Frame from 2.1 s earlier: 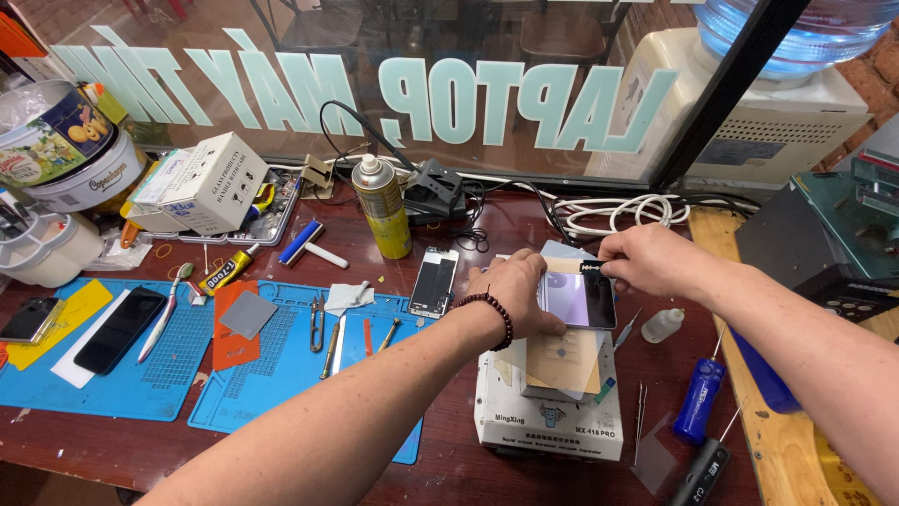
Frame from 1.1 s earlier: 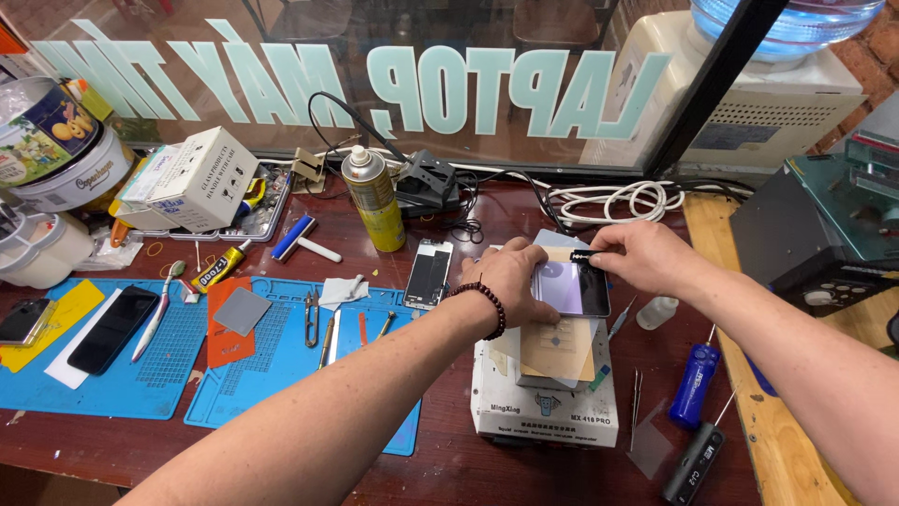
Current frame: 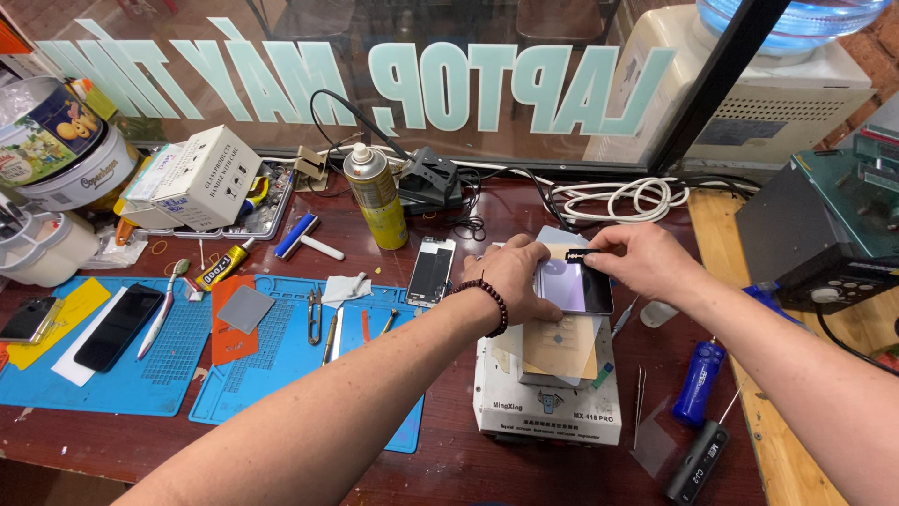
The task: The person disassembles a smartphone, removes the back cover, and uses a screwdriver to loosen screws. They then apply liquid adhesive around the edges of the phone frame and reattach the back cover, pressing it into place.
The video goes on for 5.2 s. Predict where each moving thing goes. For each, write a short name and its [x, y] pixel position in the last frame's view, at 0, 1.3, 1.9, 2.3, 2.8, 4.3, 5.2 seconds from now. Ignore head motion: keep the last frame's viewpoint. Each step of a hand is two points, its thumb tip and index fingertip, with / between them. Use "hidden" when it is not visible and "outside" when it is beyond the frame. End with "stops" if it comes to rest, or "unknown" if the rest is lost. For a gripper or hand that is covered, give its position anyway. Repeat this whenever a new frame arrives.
thin black pry blade: [577, 256] [618, 255] [625, 269] [617, 241] [606, 253] [581, 282] [562, 281]
translucent plastic sheet: [558, 326] [558, 326] [558, 326] [558, 326] [558, 326] [530, 317] [555, 322]
left hand: [555, 326]/[546, 261] [557, 331]/[541, 259] [556, 293]/[541, 264] [554, 291]/[543, 271] [522, 270]/[505, 268] [547, 231]/[552, 219] [537, 301]/[526, 278]
right hand: [589, 261]/[590, 256] [628, 264]/[622, 268] [624, 276]/[618, 274] [623, 252]/[624, 252] [612, 262]/[613, 264] [596, 290]/[600, 281] [577, 287]/[579, 275]

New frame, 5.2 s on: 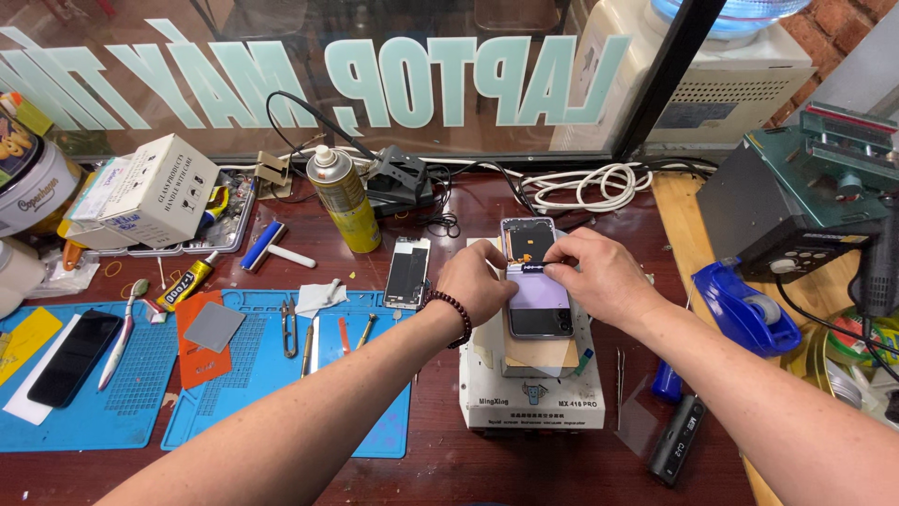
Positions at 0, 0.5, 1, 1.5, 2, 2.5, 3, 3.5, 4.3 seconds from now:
thin black pry blade: [534, 268] [534, 268] [577, 255] [578, 238] [571, 237] [565, 230] [566, 224] [569, 227] [536, 274]
translucent plastic sheet: [531, 312] [531, 312] [531, 312] [505, 294] [503, 294] [508, 291] [534, 285] stops
left hand: [511, 289]/[500, 268] [510, 286]/[497, 270] [494, 283]/[480, 259] [491, 226]/[493, 228] [490, 218]/[496, 220] [499, 219]/[507, 228] [502, 216]/[508, 223] [505, 220]/[508, 231] [511, 287]/[490, 267]
right hand: [549, 272]/[551, 261] [549, 273]/[551, 265] [584, 266]/[584, 273] [579, 249]/[580, 249] [574, 249]/[573, 249] [568, 241]/[569, 244] [571, 235]/[571, 236] [572, 236]/[572, 238] [552, 282]/[556, 274]

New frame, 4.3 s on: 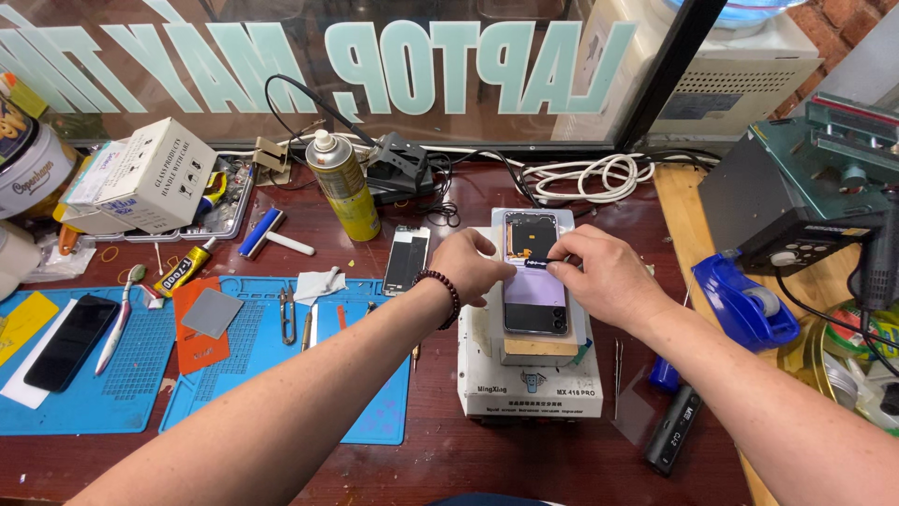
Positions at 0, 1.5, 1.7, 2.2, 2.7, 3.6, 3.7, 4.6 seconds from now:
left hand: [512, 276]/[490, 256] [515, 285]/[499, 259] [515, 285]/[498, 260] [529, 277]/[522, 258] [525, 264]/[527, 262] [517, 268]/[511, 249] [513, 269]/[493, 252] [515, 287]/[482, 259]
right hand: [552, 271]/[556, 263] [550, 271]/[551, 265] [548, 268]/[551, 264] [548, 271]/[550, 262] [553, 268]/[549, 257] [649, 232]/[653, 226] [693, 243]/[697, 238] [627, 293]/[631, 262]

